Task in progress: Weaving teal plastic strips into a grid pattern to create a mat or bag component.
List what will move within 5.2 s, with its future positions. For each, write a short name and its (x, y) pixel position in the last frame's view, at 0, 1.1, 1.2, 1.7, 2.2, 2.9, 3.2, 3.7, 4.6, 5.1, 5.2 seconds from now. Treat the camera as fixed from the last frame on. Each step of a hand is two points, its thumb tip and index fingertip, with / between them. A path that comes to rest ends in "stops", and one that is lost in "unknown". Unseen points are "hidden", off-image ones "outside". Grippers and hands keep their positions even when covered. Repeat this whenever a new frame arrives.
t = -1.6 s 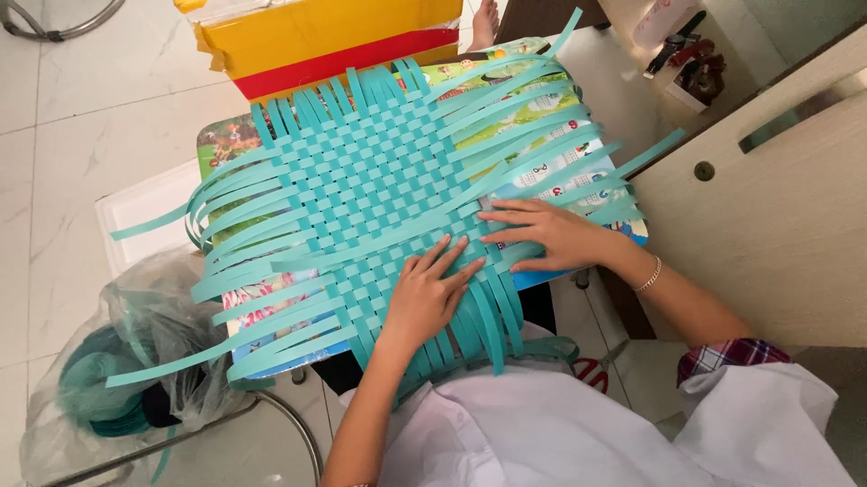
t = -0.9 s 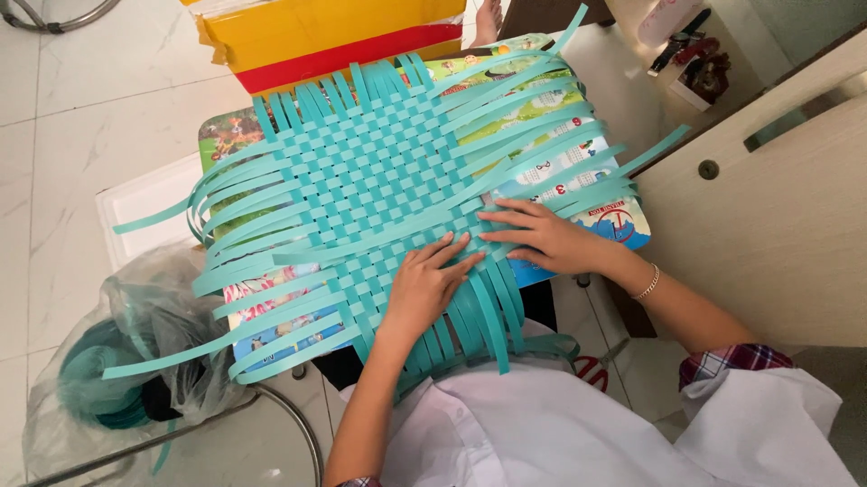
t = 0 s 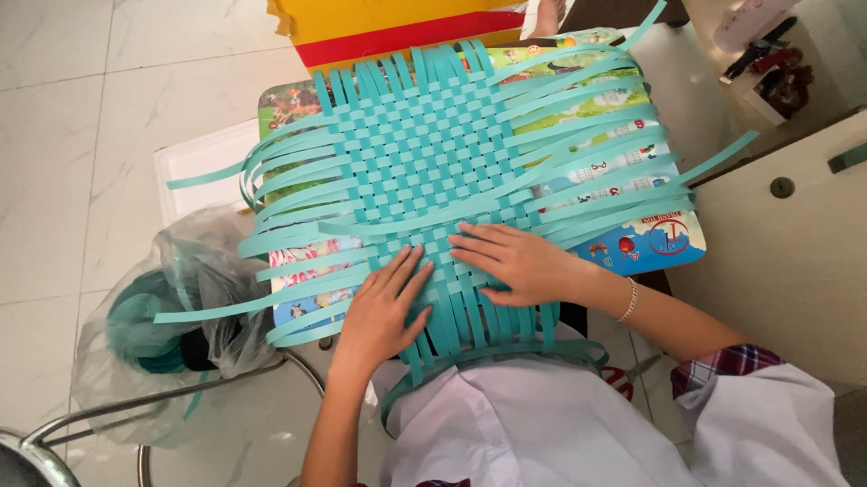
left hand: (428, 307)/(434, 266) (411, 302)/(419, 276) (409, 301)/(418, 276) (374, 319)/(374, 273) (361, 307)/(373, 278) (348, 299)/(370, 282) (350, 299)/(371, 283) (378, 310)/(384, 280) (383, 304)/(398, 288) (457, 331)/(444, 265) (458, 335)/(446, 271)
right hand: (481, 290)/(452, 258) (472, 284)/(453, 261) (473, 283)/(452, 260) (461, 285)/(442, 253) (441, 290)/(418, 254) (436, 282)/(417, 253) (436, 278)/(418, 254) (472, 284)/(432, 256) (556, 262)/(529, 225) (561, 285)/(537, 244) (558, 302)/(543, 248)

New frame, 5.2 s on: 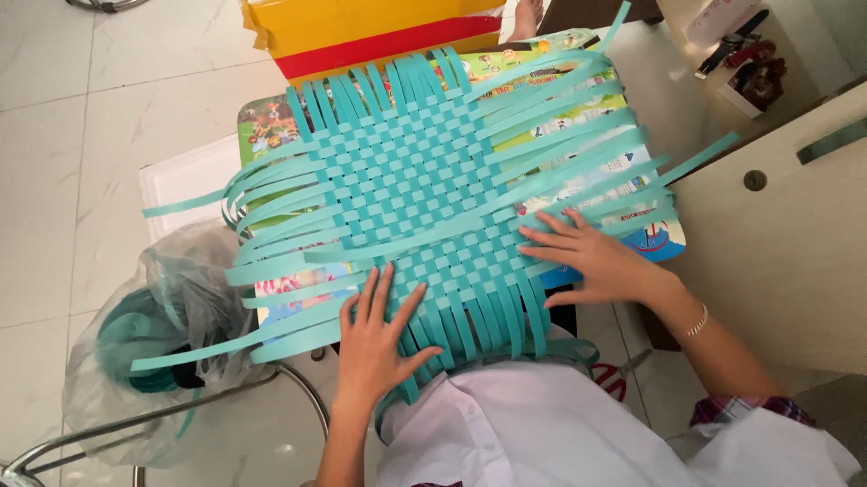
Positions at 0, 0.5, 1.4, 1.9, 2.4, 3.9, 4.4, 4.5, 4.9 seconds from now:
teal woven strip mat: (417, 202) (421, 201) (431, 208) (419, 198) (425, 210) (427, 220) stops
left hand: (442, 347)/(426, 285) (409, 384)/(400, 334) (422, 359)/(428, 343) (455, 352)/(432, 321) (444, 352)/(445, 333) (398, 372)/(389, 349) (411, 392)/(411, 379) (426, 366)/(422, 344) (448, 329)/(476, 277)
right hand: (539, 309)/(522, 254) (536, 339)/(518, 300) (509, 342)/(503, 338) (486, 331)/(481, 293) (482, 332)/(474, 325) (498, 318)/(502, 307) (536, 337)/(549, 332) (519, 324)/(513, 290) (486, 316)/(455, 267)

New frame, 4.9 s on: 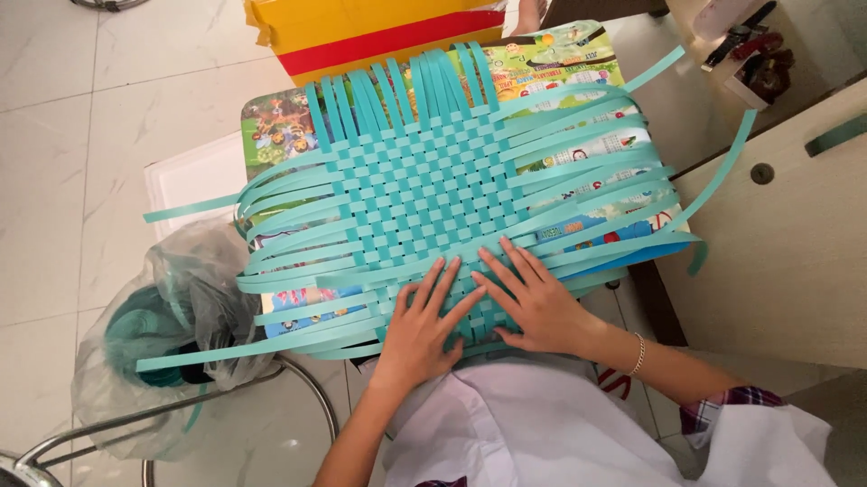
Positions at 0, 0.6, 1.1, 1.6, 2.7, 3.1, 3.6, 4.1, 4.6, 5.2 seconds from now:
long teal plastic strip: hidden hidden hidden hidden hidden hidden hidden hidden (470, 371) (451, 376)
left hand: (456, 335)/(489, 287) (452, 331)/(473, 291) (454, 325)/(471, 291) (418, 350)/(423, 302) (375, 349)/(395, 326) (383, 347)/(398, 321) (443, 333)/(450, 296) (417, 345)/(422, 313) (418, 403)/(412, 373) (417, 404)/(416, 394)
right hand: (495, 325)/(468, 276) (500, 320)/(469, 283) (497, 319)/(470, 283) (549, 313)/(527, 277) (561, 309)/(528, 277) (556, 298)/(524, 282) (660, 289)/(660, 261) (697, 274)/(695, 245) (595, 383)/(563, 370) (502, 372)/(480, 364)

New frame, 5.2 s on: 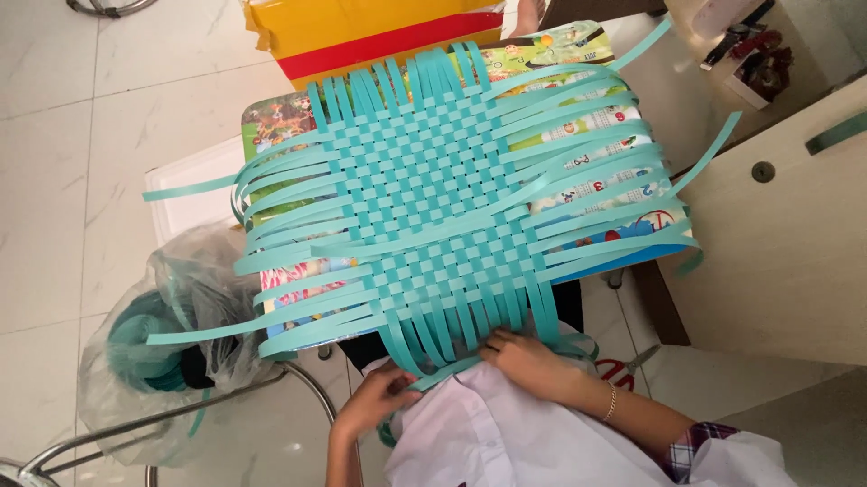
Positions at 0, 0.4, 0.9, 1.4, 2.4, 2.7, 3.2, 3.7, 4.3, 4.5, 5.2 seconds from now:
long teal plastic strip: (454, 368) (456, 369) (458, 370) (498, 433) (433, 67) (497, 80) (499, 67) (503, 66) (500, 62) (471, 59) (448, 62)
right hand: (504, 362)/(483, 355) (501, 361)/(488, 353) (511, 361)/(500, 357) (614, 414)/(611, 393) (456, 68)/(456, 74) (509, 51)/(510, 56) (498, 50)/(495, 45) (497, 57)/(494, 50) (489, 70)/(486, 74) (452, 72)/(451, 60) (445, 63)/(446, 52)

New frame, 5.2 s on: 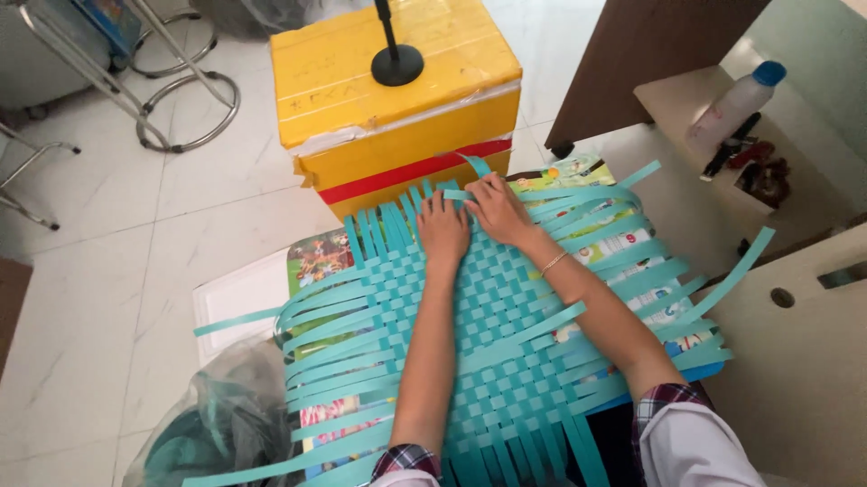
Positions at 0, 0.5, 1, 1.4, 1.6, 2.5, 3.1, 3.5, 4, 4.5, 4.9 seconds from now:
long teal plastic strip: (467, 196) (474, 190) (469, 187) (480, 182) (487, 192) (472, 189) (475, 189) (462, 204) (448, 222) (435, 212) (433, 212)
left hand: (463, 213)/(453, 204) (455, 207)/(437, 179) (445, 204)/(432, 181) (447, 201)/(460, 210) (455, 199)/(456, 189) (445, 211)/(439, 190) (440, 216)/(443, 211) (428, 203)/(439, 198) (416, 219)/(411, 233) (387, 216)/(390, 204) (424, 230)/(405, 212)
right hand: (466, 202)/(466, 192) (468, 200)/(471, 190) (470, 178)/(468, 185) (467, 188)/(468, 180) (469, 209)/(465, 183) (468, 190)/(468, 192) (465, 184)/(471, 177) (451, 206)/(442, 193) (471, 196)/(466, 171) (434, 222)/(431, 217) (426, 214)/(425, 205)

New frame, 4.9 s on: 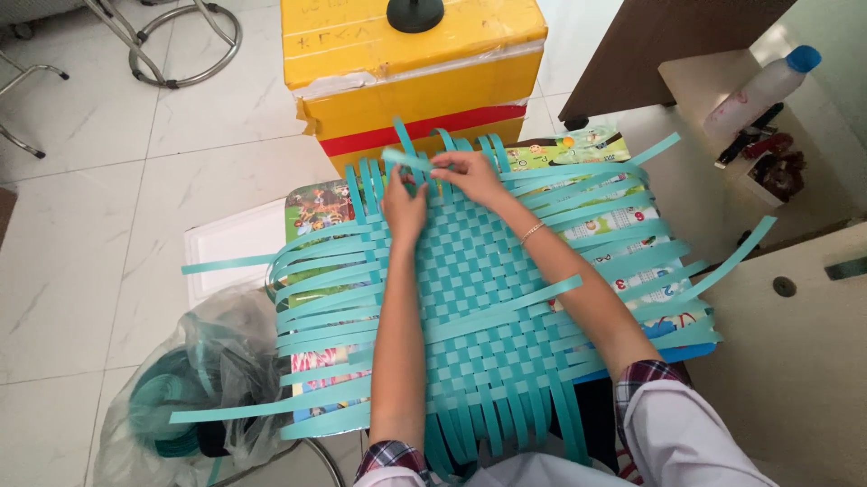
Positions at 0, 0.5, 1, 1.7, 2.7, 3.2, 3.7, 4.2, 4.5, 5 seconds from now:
long teal plastic strip: (439, 169) (441, 169) (439, 184) (460, 184) (440, 183) (439, 178) (432, 181) (437, 182) (436, 184) (428, 188)
left hand: (428, 189)/(410, 169) (407, 194)/(409, 197) (404, 189)/(410, 179) (405, 194)/(410, 193) (402, 176)/(377, 157) (406, 189)/(381, 166) (387, 194)/(393, 188) (386, 195)/(388, 176) (380, 191)/(381, 185) (354, 190)/(350, 185)
right hand: (432, 171)/(431, 161) (431, 162)/(432, 160) (437, 177)/(426, 178) (514, 141)/(505, 132) (409, 188)/(406, 177) (417, 172)/(418, 167) (430, 176)/(411, 165) (431, 182)/(407, 173) (412, 179)/(398, 171) (389, 200)/(389, 192)

